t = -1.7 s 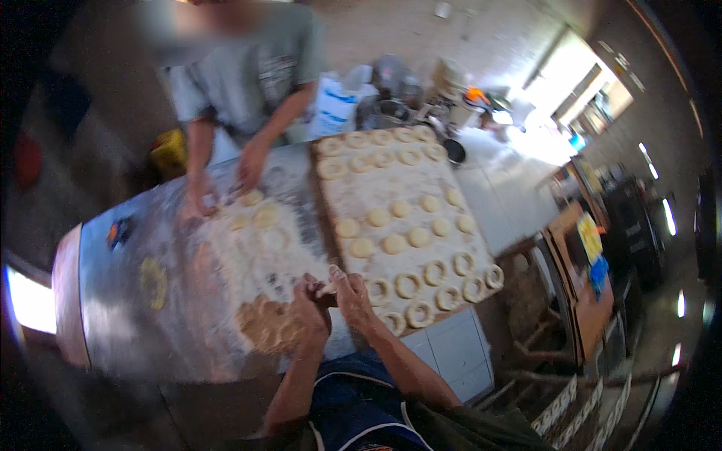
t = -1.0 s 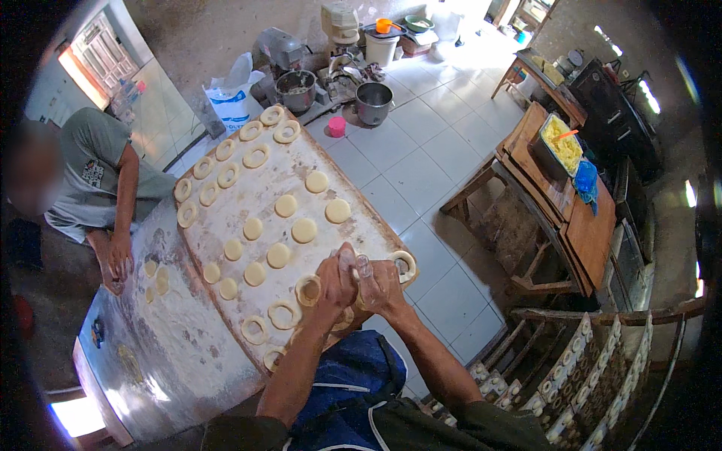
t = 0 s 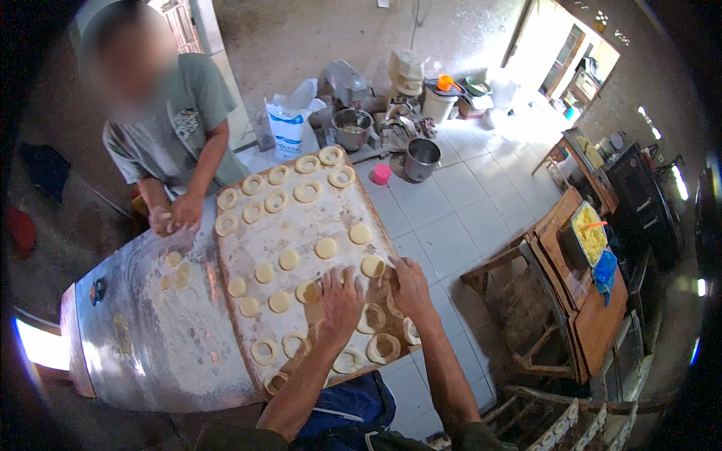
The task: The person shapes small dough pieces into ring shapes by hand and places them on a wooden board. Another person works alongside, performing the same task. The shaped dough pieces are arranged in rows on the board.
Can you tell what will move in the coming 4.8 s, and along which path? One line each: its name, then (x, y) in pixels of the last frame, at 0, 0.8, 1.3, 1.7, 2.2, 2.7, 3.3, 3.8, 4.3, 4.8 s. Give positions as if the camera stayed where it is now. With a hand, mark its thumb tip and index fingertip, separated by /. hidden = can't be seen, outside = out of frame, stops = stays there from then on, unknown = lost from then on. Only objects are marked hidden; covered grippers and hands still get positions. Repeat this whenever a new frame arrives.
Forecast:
small dough piece: (372, 266) (200, 344) (194, 345) (197, 342) (240, 310) (310, 298) (385, 270) stops
small dough piece: (337, 276) (179, 361) stops
small dough piece: (307, 293) (307, 293) (307, 293) (307, 293) (307, 293) (307, 293) (307, 293) (309, 289) (271, 320) (202, 316)
small dough piece: (279, 302) (279, 302) (279, 302) (279, 302) (279, 302) (279, 302) (279, 302) (278, 293) (218, 347) (192, 344)
left hand: (361, 281)/(350, 269) (180, 357)/(169, 349) (189, 346)/(195, 343) (201, 346)/(195, 329) (229, 308)/(237, 309) (281, 283)/(292, 277) (377, 255)/(367, 245) (300, 300)/(288, 282) (233, 346)/(220, 336) (204, 343)/(197, 336)
right hand: (396, 277)/(397, 260) (204, 344)/(204, 336) (205, 344)/(207, 329) (201, 346)/(196, 329) (245, 300)/(254, 306) (300, 281)/(301, 297) (405, 275)/(418, 253) (326, 296)/(319, 278) (286, 321)/(283, 308) (221, 311)/(223, 300)

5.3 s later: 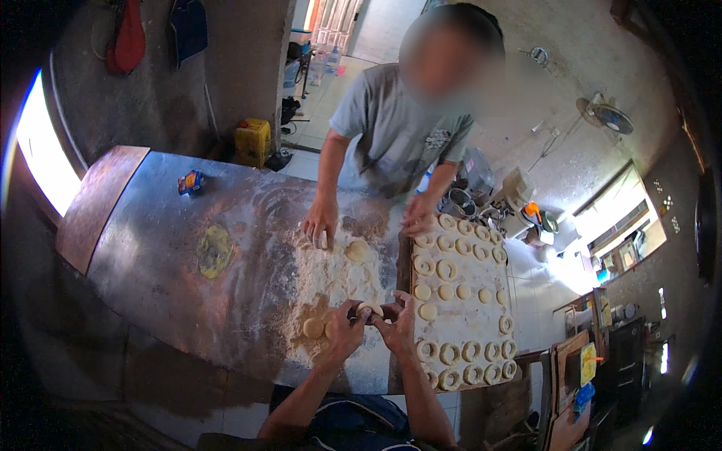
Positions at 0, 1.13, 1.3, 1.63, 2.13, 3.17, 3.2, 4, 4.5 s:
small dough piece: (370, 309) (457, 321) (469, 321) (486, 324) (483, 325) (490, 324) stops
small dough piece: (331, 330) (331, 330) (331, 330) (331, 330) (331, 330) (352, 334) (351, 331) (361, 336) (423, 324)
left hand: (368, 312)/(365, 306) (445, 303)/(447, 309) (457, 308)/(457, 317) (479, 310)/(474, 316) (478, 314)/(475, 307) (342, 333)/(339, 325) (344, 333)/(341, 326) (354, 337)/(351, 324) (413, 297)/(415, 298)
right hand: (375, 318)/(390, 297) (472, 307)/(455, 325) (478, 313)/(467, 329) (492, 320)/(486, 328) (490, 339)/(500, 327) (377, 341)/(376, 328) (364, 339)/(363, 326) (374, 312)/(364, 316) (421, 305)/(411, 307)

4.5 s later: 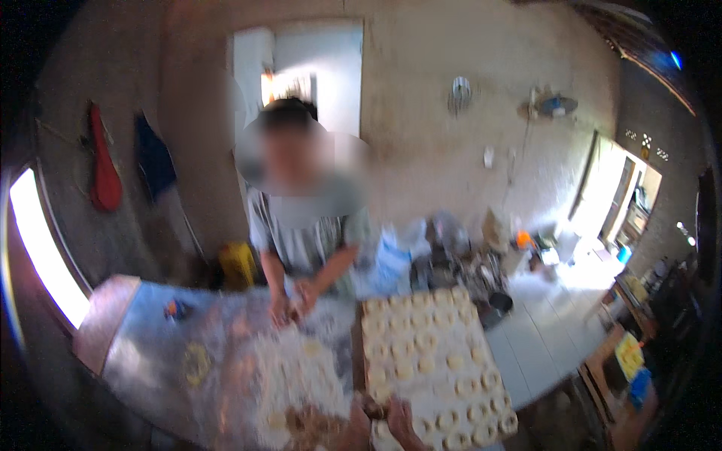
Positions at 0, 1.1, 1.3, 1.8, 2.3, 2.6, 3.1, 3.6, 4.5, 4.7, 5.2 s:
small dough piece: (275, 421) (275, 421) (275, 421) (267, 425) (290, 422) (288, 424) (320, 426) (382, 418) (418, 416) (416, 414) (414, 405)
small dough piece: (376, 409) (445, 397) stops
small dough piece: (381, 393) (381, 393) (381, 393) (381, 393) (381, 393) (381, 393) (381, 393) (381, 393) (381, 393) (381, 393) (334, 407)
left hand: (361, 387)/(367, 387) (431, 394)/(425, 391) (432, 396)/(425, 387) (282, 426)/(273, 419) (291, 429)/(288, 423) (291, 430)/(292, 426) (306, 423)/(313, 421) (369, 407)/(376, 413) (407, 409)/(404, 413) (399, 404)/(400, 407) (389, 403)/(379, 389)
right hand: (371, 393)/(366, 396) (444, 405)/(449, 395) (458, 410)/(470, 390) (434, 426)/(436, 414) (301, 429)/(300, 419) (296, 430)/(295, 411) (344, 409)/(328, 428) (391, 402)/(387, 421) (428, 404)/(423, 420) (425, 412)/(424, 412) (417, 423)/(413, 410)

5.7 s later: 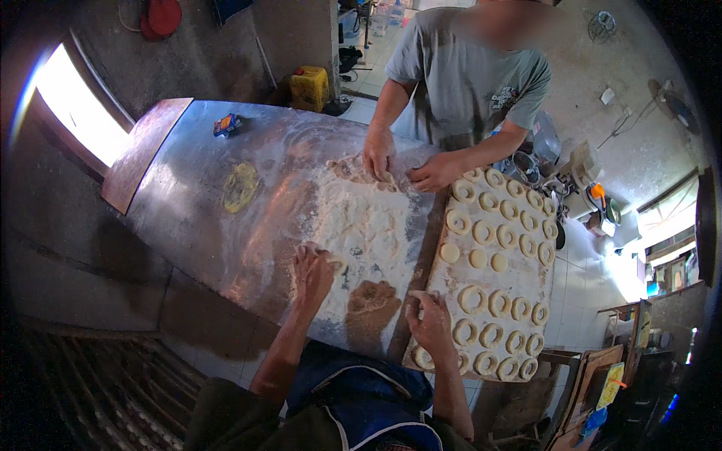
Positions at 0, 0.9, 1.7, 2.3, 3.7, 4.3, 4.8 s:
small dough piece: (335, 265) (352, 288) (432, 309) (445, 311) hidden (443, 287) (443, 287)
small dough piece: (477, 258) (477, 258) (477, 258) (477, 258) (480, 283) (335, 269) (353, 276)
small dough piece: (450, 253) (450, 253) (450, 253) (450, 253) (454, 244) (304, 271) (305, 263)
left hand: (330, 263)/(326, 253) (344, 288)/(345, 271) (415, 283)/(423, 296) (417, 287)/(424, 288) (459, 262)/(461, 250) (313, 272)/(306, 262) (352, 277)/(351, 265)
right hand: (411, 307)/(412, 293) (377, 271)/(365, 270) (447, 295)/(429, 311) (454, 307)/(444, 307) (474, 290)/(483, 279) (347, 271)/(352, 260) (355, 286)/(365, 262)

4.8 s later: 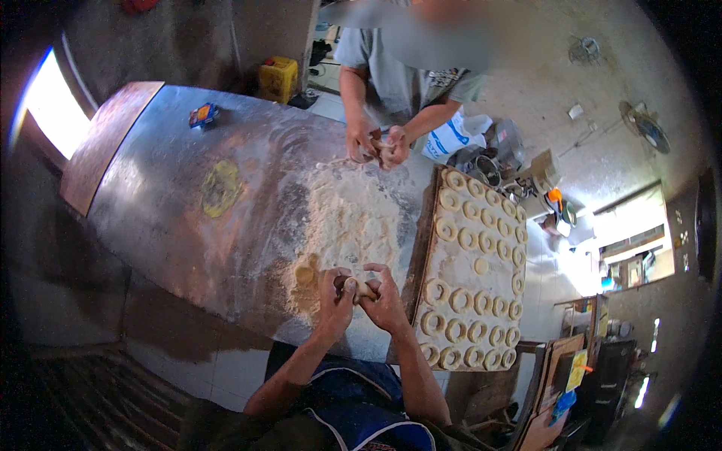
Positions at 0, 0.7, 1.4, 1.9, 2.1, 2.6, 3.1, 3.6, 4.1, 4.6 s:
small dough piece: (361, 288) (437, 298) (456, 294) (443, 266) stops
small dough piece: (305, 274) (305, 274) (305, 274) (305, 274) (305, 274) (303, 279) (338, 289) (358, 293) (411, 299) (438, 315)
left hand: (353, 286)/(350, 274) (405, 279)/(411, 287) (421, 276)/(422, 274) (428, 260)/(423, 250) (427, 259)/(420, 249) (305, 284)/(300, 275) (332, 291)/(333, 284) (347, 302)/(345, 283) (379, 275)/(383, 289) (388, 296)/(404, 299)
right hand: (356, 295)/(364, 271) (444, 288)/(426, 295) (459, 282)/(444, 288) (433, 317)/(441, 296) (428, 325)/(432, 307) (365, 320)/(364, 305) (337, 294)/(349, 271) (377, 280)/(362, 291) (416, 287)/(398, 302) (446, 302)/(429, 319)

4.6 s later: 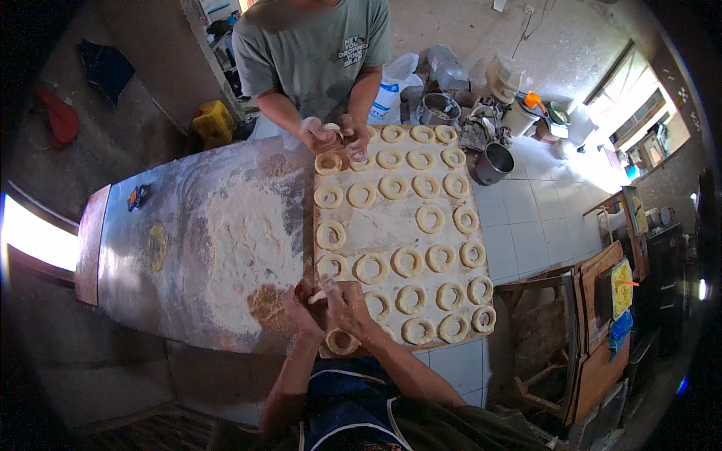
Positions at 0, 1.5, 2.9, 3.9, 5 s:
wooden board of dough rings: (399, 232) (399, 232) (402, 240) (388, 266) (472, 376)
small dough piece: (319, 295) (369, 233) (367, 231) hidden hidden
left hand: (289, 286)/(305, 285) (359, 230)/(352, 220) (308, 325)/(311, 323) (432, 373)/(421, 378) (523, 323)/(525, 325)
right hand: (325, 279)/(325, 300) (448, 277)/(458, 252) (511, 287)/(498, 289) (478, 220)/(462, 233) (442, 329)/(438, 330)

